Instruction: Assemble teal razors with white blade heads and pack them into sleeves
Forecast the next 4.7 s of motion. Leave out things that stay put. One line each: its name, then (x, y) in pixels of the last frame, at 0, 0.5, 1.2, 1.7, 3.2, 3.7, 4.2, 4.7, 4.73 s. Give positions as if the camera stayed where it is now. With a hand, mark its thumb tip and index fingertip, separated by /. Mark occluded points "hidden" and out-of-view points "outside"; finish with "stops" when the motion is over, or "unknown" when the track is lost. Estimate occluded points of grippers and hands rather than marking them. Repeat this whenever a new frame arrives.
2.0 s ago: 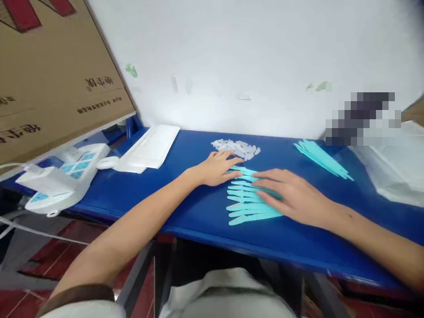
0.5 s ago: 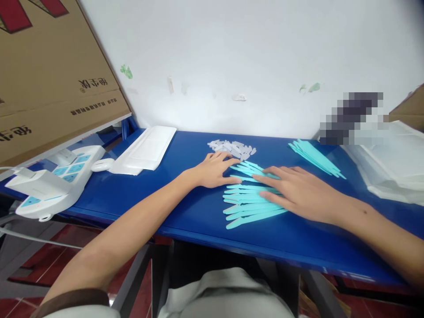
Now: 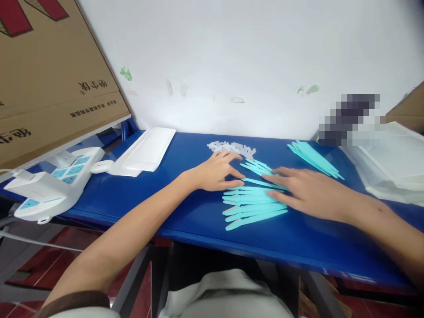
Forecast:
small bunch of teal razor handles: (261, 169) (272, 166) (293, 160) stops
large bunch of teal razor handles: (252, 207) (252, 207) (249, 203) (249, 189) (246, 192) (246, 193) (246, 194) (248, 196) (253, 197)
left hand: (244, 186)/(244, 182) (242, 173)/(240, 175) (244, 199)/(246, 180) (243, 192)/(244, 175) (237, 183)/(243, 174) (236, 179)/(243, 174) (235, 175)/(244, 173) stops

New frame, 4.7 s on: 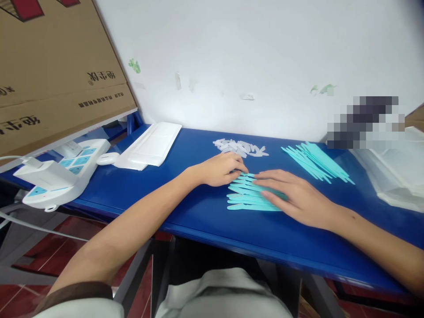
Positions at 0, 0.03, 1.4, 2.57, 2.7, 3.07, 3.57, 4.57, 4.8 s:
pair of teal razor handles: hidden hidden (264, 177) (263, 179) (267, 176) (272, 171) stops
white blade head: hidden hidden (234, 165) (230, 160) (227, 158) (224, 154) (228, 158) (227, 160) (227, 165)
left hand: (241, 173)/(249, 176) (241, 172)/(249, 175) (230, 165)/(233, 163) (225, 161)/(226, 164) (224, 159)/(223, 161) (222, 155)/(221, 156) (225, 159)/(227, 159) (225, 165)/(226, 160) (224, 170)/(225, 166)
right hand: (264, 193)/(251, 185) (265, 191)/(251, 183) (271, 176)/(274, 180) (275, 182)/(267, 182) (279, 181)/(272, 181) (284, 177)/(276, 176) (279, 176)/(276, 177) (282, 172)/(274, 170) (281, 173)/(274, 171)

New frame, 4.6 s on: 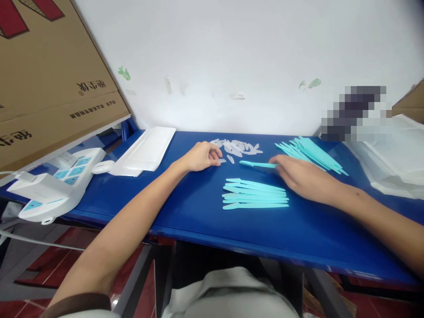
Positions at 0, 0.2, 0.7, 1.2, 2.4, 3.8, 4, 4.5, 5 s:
pair of teal razor handles: (266, 165) (265, 166) (261, 167) (255, 171) (256, 171) (255, 169) (255, 168) (266, 169) (263, 169)
white blade head: (221, 161) (222, 165) (224, 167) (223, 169) (231, 168) (233, 167) (234, 167) (248, 165) (249, 164)
left hand: (220, 165)/(221, 160) (219, 170)/(220, 166) (221, 172)/(222, 168) (221, 173)/(222, 170) (230, 169)/(234, 173) (235, 170)/(230, 170) (237, 169)/(230, 172) (226, 163)/(230, 164) (212, 147)/(206, 158)
right hand: (276, 169)/(269, 167) (275, 170)/(269, 168) (270, 170)/(264, 168) (262, 173)/(256, 172) (265, 174)/(257, 171) (265, 172)/(256, 169) (267, 171)/(257, 168) (274, 172)/(268, 169) (263, 187)/(253, 187)

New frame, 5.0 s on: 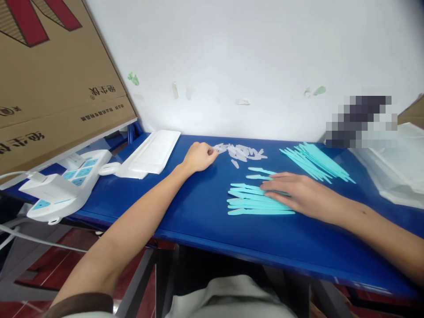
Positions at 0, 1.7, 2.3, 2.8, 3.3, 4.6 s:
teal razor handle: (255, 188) hidden hidden (265, 182) stops
white blade head: hidden (240, 168) (233, 168) stops
left hand: (217, 151)/(210, 162) (231, 169)/(234, 171) (225, 165)/(232, 166) (217, 162)/(220, 162) (212, 161)/(219, 163) (235, 167)/(238, 166)

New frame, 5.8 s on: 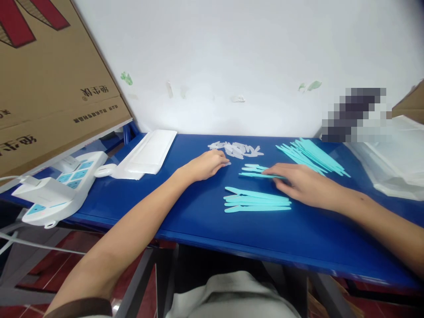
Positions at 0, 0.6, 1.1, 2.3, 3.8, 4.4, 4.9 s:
white blade head: (227, 163) (226, 161) (233, 169) (239, 174) (243, 176) (247, 170) (248, 168)
left hand: (226, 164)/(229, 167) (224, 162)/(227, 164) (230, 169)/(235, 171) (237, 177)/(240, 175) (245, 179)/(240, 181) (229, 160)/(223, 156) (210, 151)/(213, 145)

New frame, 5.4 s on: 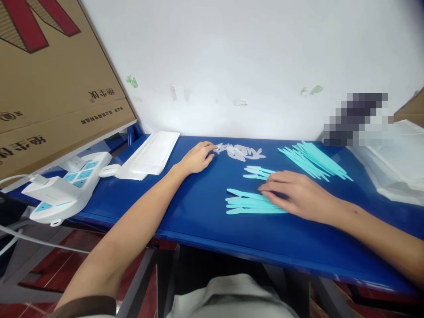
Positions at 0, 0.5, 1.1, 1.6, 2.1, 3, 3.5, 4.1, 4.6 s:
teal razor handle: hidden (255, 196) (253, 195) (254, 196) (255, 195) (261, 185) stops
white blade head: hidden (221, 155) (220, 158) (221, 161) (222, 160) (224, 161) (224, 162) (223, 161) (229, 166)
left hand: (213, 155)/(217, 149) (216, 156)/(223, 155) (209, 158)/(223, 158) (215, 159)/(222, 161) (220, 162)/(222, 161) (222, 163)/(224, 162) (223, 164)/(225, 161) (223, 162)/(224, 162) (227, 168)/(230, 169)
right hand: (266, 191)/(260, 193) (273, 186)/(270, 182) (265, 201)/(252, 194) (264, 204)/(253, 202) (265, 198)/(254, 199) (269, 184)/(259, 183) (268, 183)/(258, 183) (267, 187)/(260, 184) (272, 188)/(258, 187)

